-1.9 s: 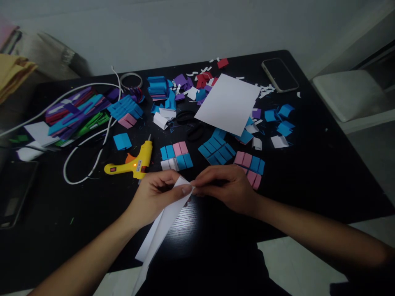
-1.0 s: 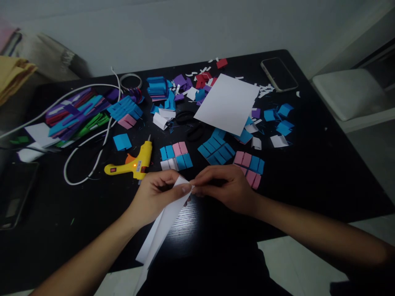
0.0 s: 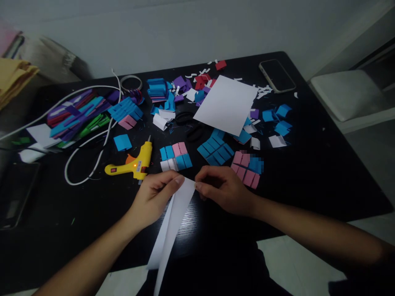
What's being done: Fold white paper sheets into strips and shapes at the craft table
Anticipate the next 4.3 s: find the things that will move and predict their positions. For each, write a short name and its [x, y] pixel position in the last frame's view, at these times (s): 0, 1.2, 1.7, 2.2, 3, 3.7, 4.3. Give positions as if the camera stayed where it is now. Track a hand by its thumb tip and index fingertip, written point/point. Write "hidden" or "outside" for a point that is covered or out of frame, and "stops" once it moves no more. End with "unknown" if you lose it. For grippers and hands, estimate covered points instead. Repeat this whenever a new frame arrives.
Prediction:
folded white paper: [171, 224] [170, 208] [176, 207] [178, 205] [178, 202] [175, 203] [173, 203]
left hand: [183, 177]/[184, 190] [164, 215]/[159, 224] [159, 211]/[160, 203] [160, 217]/[170, 204] [173, 216]/[179, 209] [170, 218]/[180, 209] [172, 222]/[182, 211]
right hand: [193, 185]/[196, 190] [203, 173]/[204, 177] [208, 200]/[193, 189] [199, 212]/[189, 209] [198, 211]/[188, 209] [196, 216]/[188, 214] [197, 213]/[187, 202]

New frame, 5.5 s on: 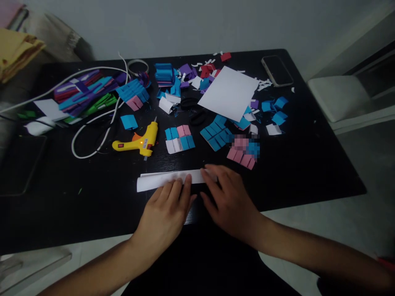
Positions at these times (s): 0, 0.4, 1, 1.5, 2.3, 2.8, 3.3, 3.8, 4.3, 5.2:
folded white paper: [177, 177] [177, 176] [179, 177] [173, 179] [182, 175] [197, 185] [200, 184] [201, 187] [200, 184] [201, 188]
left hand: [190, 195]/[192, 177] [190, 192]/[191, 172] [174, 195]/[165, 174] [153, 197]/[144, 181] [164, 164]/[160, 158] [199, 156]/[192, 162] [196, 159]/[192, 165] [199, 158]/[193, 167] [192, 157]/[191, 163] [169, 166]/[168, 173]
right hand: [206, 190]/[202, 173] [198, 197]/[191, 181] [197, 195]/[190, 181] [193, 182]/[190, 177] [191, 188]/[188, 185] [197, 146]/[196, 147] [196, 152]/[196, 151] [195, 153]/[197, 153] [196, 149]/[196, 153] [194, 180]/[193, 181]

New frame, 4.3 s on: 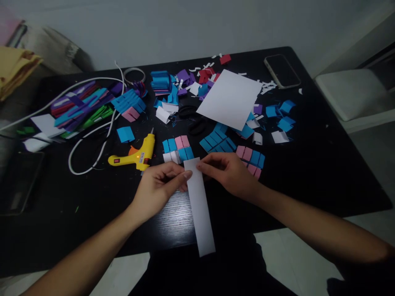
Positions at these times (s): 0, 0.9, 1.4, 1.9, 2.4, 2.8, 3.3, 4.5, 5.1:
folded white paper: [199, 206] [201, 210] [185, 201] [176, 189] [178, 187] [180, 186] [181, 188] [176, 189] [185, 192]
left hand: [191, 174]/[189, 181] [165, 186]/[164, 192] [155, 194]/[156, 196] [157, 196]/[160, 186] [161, 204]/[172, 193] [159, 204]/[172, 187] [160, 204]/[176, 181] [150, 206]/[146, 186] [187, 198]/[187, 180]
right hand: [193, 168]/[195, 170] [192, 200]/[192, 200] [194, 193]/[192, 195] [190, 197]/[181, 198] [190, 199]/[181, 197] [188, 198]/[178, 184] [202, 197]/[202, 178] [197, 207]/[196, 182] [211, 190]/[201, 179]

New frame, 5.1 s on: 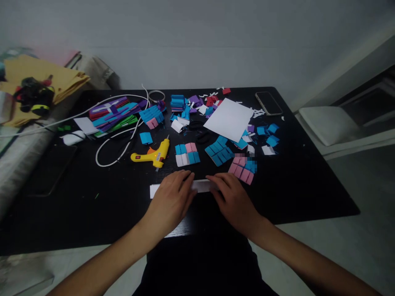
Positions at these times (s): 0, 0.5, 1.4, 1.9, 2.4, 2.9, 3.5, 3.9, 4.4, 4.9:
folded white paper: [193, 187] [171, 194] [184, 176] [197, 177] [201, 180] [203, 181] [200, 173] [222, 196] [197, 211] [201, 207]
left hand: [194, 191]/[195, 176] [176, 193]/[177, 193] [190, 166]/[182, 167] [199, 167]/[190, 177] [201, 169]/[197, 172] [202, 177]/[197, 172] [197, 170]/[198, 163] [198, 183]/[208, 176] [181, 214]/[201, 193] [186, 215]/[195, 183]
right hand: [214, 187]/[206, 177] [211, 184]/[206, 178] [196, 175]/[198, 166] [201, 163]/[202, 163] [201, 167]/[202, 157] [202, 173]/[200, 162] [210, 166]/[205, 154] [214, 182]/[213, 179] [211, 226]/[200, 226] [216, 223]/[205, 221]

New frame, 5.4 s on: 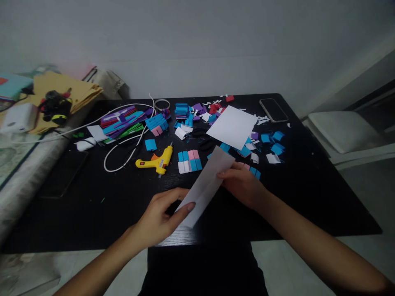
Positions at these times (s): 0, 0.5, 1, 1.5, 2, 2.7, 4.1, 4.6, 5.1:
folded white paper: [205, 188] [209, 179] [204, 175] [204, 183] [203, 172] [196, 170] [195, 175] stops
left hand: [191, 206]/[196, 196] [205, 195]/[212, 182] [195, 171]/[187, 162] [199, 174]/[198, 173] [195, 171]/[191, 157] [196, 181]/[198, 168] [194, 170]/[186, 171] [193, 171]/[184, 172] [192, 171]/[187, 168]
right hand: [217, 173]/[214, 169] [210, 178]/[201, 162] [205, 174]/[201, 166] [203, 177]/[200, 171] [208, 168]/[212, 155] [207, 183]/[209, 161] [206, 172]/[207, 171] stops

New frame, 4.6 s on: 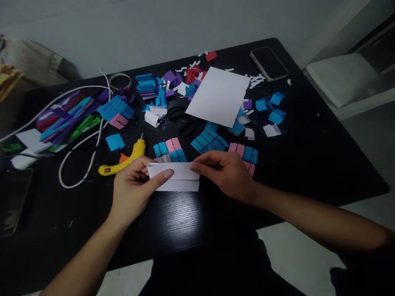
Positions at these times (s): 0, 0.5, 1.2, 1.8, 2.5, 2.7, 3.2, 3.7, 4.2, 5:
folded white paper: [175, 177] [177, 179] [190, 184] [190, 185] [190, 187] [191, 187] [190, 187] [187, 185] [183, 175] [185, 167]
left hand: [171, 171]/[160, 174] [170, 171]/[162, 168] [183, 183]/[184, 166] [183, 184]/[185, 167] [183, 185]/[184, 168] [182, 184]/[184, 167] [183, 184]/[185, 167] [181, 180]/[183, 166] [169, 166]/[166, 166] [166, 170]/[161, 162]
right hand: [189, 168]/[189, 168] [188, 168]/[191, 166] [190, 169]/[191, 164] [190, 170]/[190, 165] [190, 171]/[190, 166] [190, 170]/[190, 165] [190, 170]/[190, 165] [187, 173]/[190, 169] [192, 160]/[198, 159] [198, 155]/[204, 155]

